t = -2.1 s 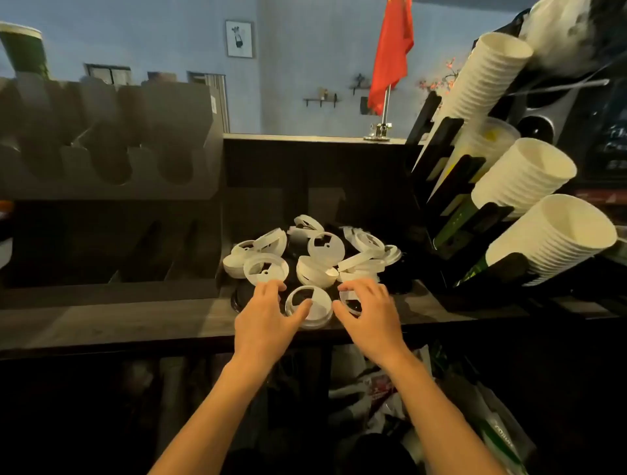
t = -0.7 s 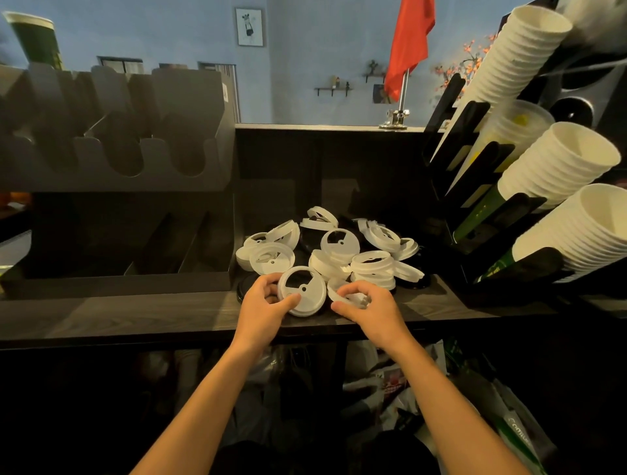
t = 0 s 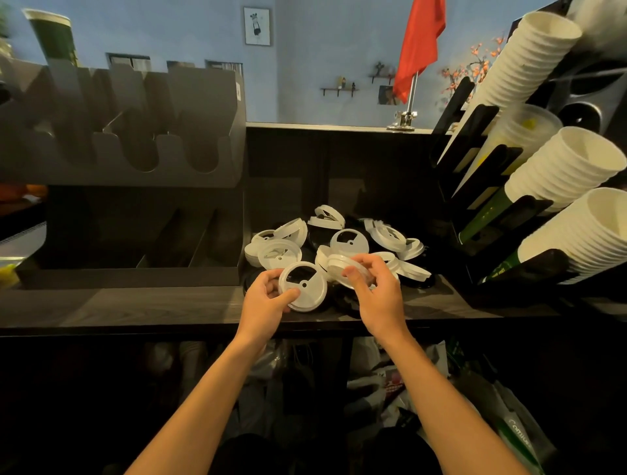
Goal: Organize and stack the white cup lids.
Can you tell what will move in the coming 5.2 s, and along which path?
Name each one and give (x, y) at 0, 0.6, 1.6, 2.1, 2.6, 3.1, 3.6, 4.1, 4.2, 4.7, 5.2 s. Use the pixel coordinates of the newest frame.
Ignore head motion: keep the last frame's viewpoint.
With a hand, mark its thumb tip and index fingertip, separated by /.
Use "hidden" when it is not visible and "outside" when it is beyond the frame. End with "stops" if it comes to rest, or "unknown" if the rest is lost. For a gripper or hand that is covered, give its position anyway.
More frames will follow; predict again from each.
stack of white cup lids: (303, 286) (288, 287) (318, 295) (334, 286) (332, 281) (310, 283) (284, 280) (298, 285) (295, 284) (308, 277) (302, 264)
white cup lid: (348, 271) (310, 283) hidden hidden hidden hidden hidden hidden hidden hidden hidden
white cup lid: (383, 260) (383, 260) (383, 260) (383, 260) (376, 257) (349, 254) (318, 251) (297, 276) hidden hidden hidden
left hand: (298, 288)/(287, 268) (285, 275)/(291, 264) (314, 284)/(319, 268) (335, 269)/(337, 266) (326, 257)/(324, 255) (308, 261)/(307, 256) (281, 257)/(278, 254) (289, 250)/(298, 252) (304, 259)/(300, 251) (308, 263)/(305, 259) (296, 253)/(297, 249)
right hand: (349, 265)/(350, 259) (323, 255)/(320, 251) (317, 267)/(323, 270) (367, 253)/(372, 244) (363, 275)/(376, 251) (352, 264)/(360, 238) (335, 250)/(327, 234) (310, 254)/(300, 245) (306, 255)/(296, 247) (317, 250)/(312, 246) (341, 266)/(349, 234)

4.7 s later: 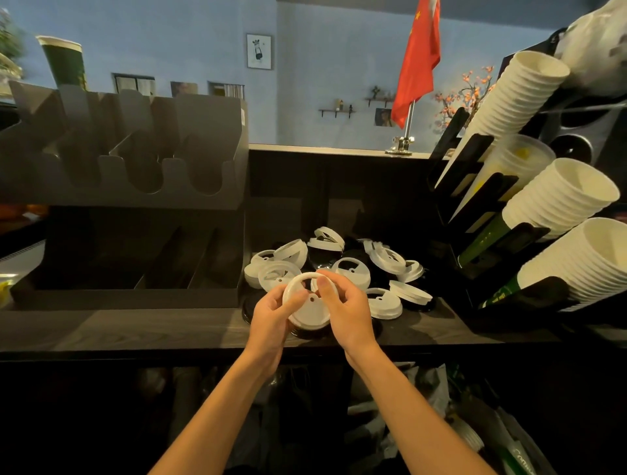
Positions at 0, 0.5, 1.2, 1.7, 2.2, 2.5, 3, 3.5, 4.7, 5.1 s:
stack of white cup lids: (310, 302) (302, 288) (299, 283) (295, 285) (296, 286) (293, 288) (299, 289) (298, 291) (290, 279) (278, 280)
white cup lid: (351, 273) (346, 272) (309, 281) (301, 283) hidden hidden hidden hidden hidden hidden
white cup lid: (340, 275) (340, 275) (340, 275) (340, 275) (340, 275) (340, 275) (340, 275) hidden (312, 261) (289, 266)
left hand: (310, 287)/(307, 283) (297, 276)/(297, 272) (291, 270)/(298, 267) (299, 282)/(297, 271) (300, 284)/(301, 273) (295, 277)/(297, 274) (302, 285)/(304, 274) (302, 284)/(300, 276) (294, 266)/(290, 259) (266, 260)/(277, 259)
right hand: (319, 274)/(314, 271) (341, 289)/(349, 256) (290, 299)/(311, 256) (286, 299)/(304, 255) (292, 304)/(300, 256) (276, 301)/(305, 259) (296, 286)/(305, 259) (323, 270)/(320, 261) (315, 273)/(329, 254) (292, 268)/(305, 256)

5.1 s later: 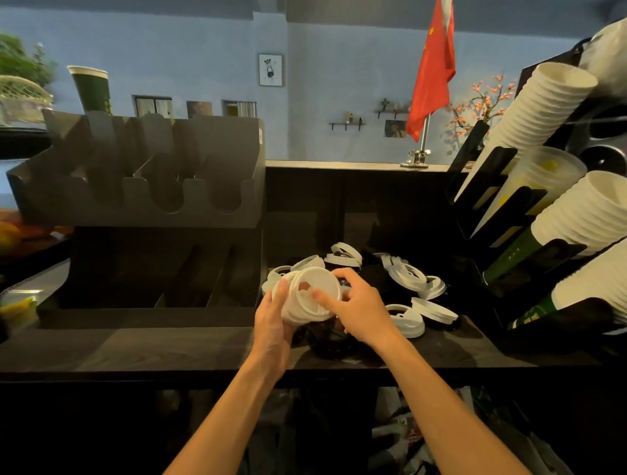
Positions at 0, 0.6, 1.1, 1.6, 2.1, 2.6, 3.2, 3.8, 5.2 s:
stack of white cup lids: (299, 300) (301, 300) (301, 308) (300, 308) (307, 307) (310, 306) (311, 310) (297, 296) (167, 329)
white cup lid: hidden (359, 302) (343, 303) (346, 285) (329, 293) (317, 303) hidden hidden hidden
left hand: (287, 280)/(297, 277) (294, 290)/(299, 284) (299, 293)/(298, 294) (295, 293)/(295, 294) (302, 283)/(310, 284) (289, 285)/(312, 287) (311, 303)/(312, 292) (290, 287)/(288, 291) (141, 315)/(131, 304)
right hand: (313, 287)/(325, 275) (300, 289)/(319, 300) (332, 312)/(343, 304) (344, 287)/(352, 297) (344, 262)/(332, 271) (327, 275)/(317, 269) (317, 282)/(309, 278) (286, 328)/(309, 266) (142, 345)/(181, 298)

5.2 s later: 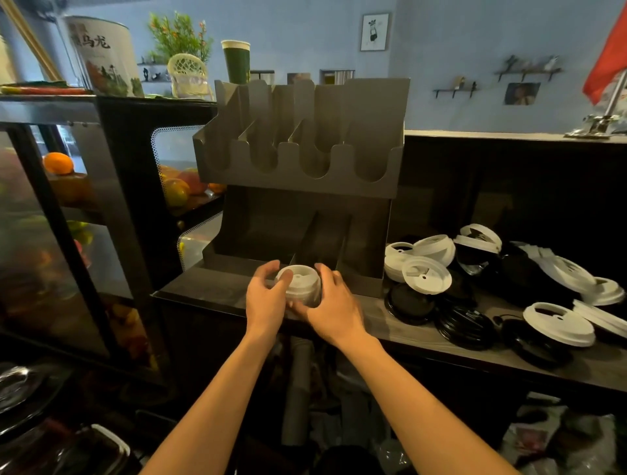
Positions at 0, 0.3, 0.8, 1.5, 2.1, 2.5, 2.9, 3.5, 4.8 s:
stack of white cup lids: (426, 274) (426, 274) (426, 274) (426, 274) (426, 274) (443, 269) (468, 277) (496, 280) (537, 298)
white cup lid: (558, 323) (558, 323) (558, 323) (558, 323) (558, 323) (551, 315) (537, 314) (517, 284) hidden
left hand: (287, 269)/(277, 259) (337, 261)/(337, 247) (450, 301)/(447, 286) (441, 307)/(436, 290) (438, 308)/(429, 275) (452, 287)/(450, 278) (462, 258)/(459, 261) (495, 248)/(513, 266) (551, 297)/(543, 278)
right hand: (289, 296)/(317, 260) (360, 277)/(375, 250) (461, 318)/(480, 292) (487, 335)/(494, 298) (496, 330)/(489, 309) (535, 317)/(545, 298) (522, 315)/(534, 304) (495, 299)/(520, 258) (570, 305)/(597, 271)

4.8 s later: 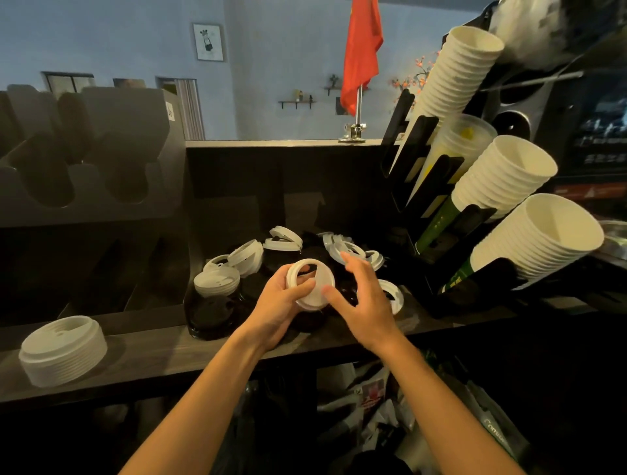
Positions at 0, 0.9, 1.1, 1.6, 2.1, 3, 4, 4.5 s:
stack of white cup lids: (311, 284) (320, 279) (320, 275) (313, 269) (310, 261) (299, 264) (312, 265) (313, 270)
white cup lid: (390, 297) (348, 270) (328, 271) hidden hidden hidden hidden hidden
white cup lid: (350, 252) (350, 252) (350, 252) (350, 252) (337, 256) (308, 264) hidden hidden
left hand: (315, 281)/(313, 266) (320, 267)/(322, 261) (316, 259)/(319, 259) (314, 265)/(312, 253) (306, 246)/(306, 247) (292, 239)/(307, 246) (297, 248)/(316, 252) (312, 252)/(322, 253)
right hand: (322, 286)/(340, 251) (354, 268)/(366, 249) (338, 269)/(345, 253) (323, 264)/(333, 254) (335, 257)/(343, 243) (299, 271)/(312, 244) (300, 277)/(315, 231) (307, 285)/(309, 237)

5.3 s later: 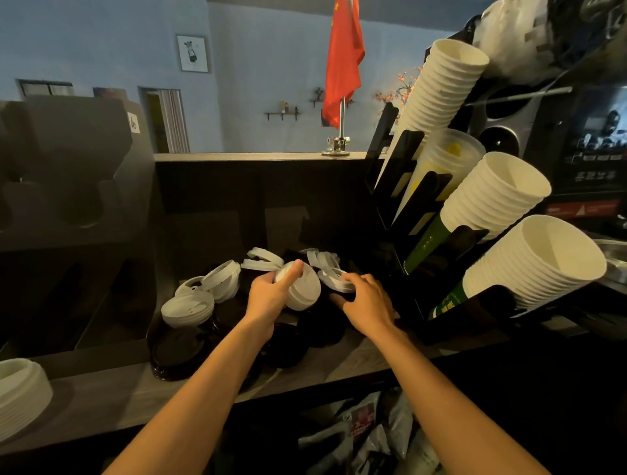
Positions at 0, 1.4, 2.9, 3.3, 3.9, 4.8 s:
stack of white cup lids: (299, 285) (232, 309) (152, 322) (183, 304) (201, 304) (199, 306)
white cup lid: (338, 280) (227, 307) hidden hidden hidden hidden
small bunch of white cup lids: (222, 280) (222, 280) (204, 289) (240, 272) (232, 287) (243, 278)
left hand: (299, 262)/(298, 272) (215, 278)/(235, 289) (147, 308)/(144, 304) (182, 289)/(179, 284) (204, 286)/(209, 278) (212, 290)/(206, 281)
right hand: (334, 293)/(344, 274) (224, 324)/(238, 277) (202, 281)/(209, 283) (259, 258)/(251, 255) (212, 311)/(235, 262) (230, 288)/(252, 258)

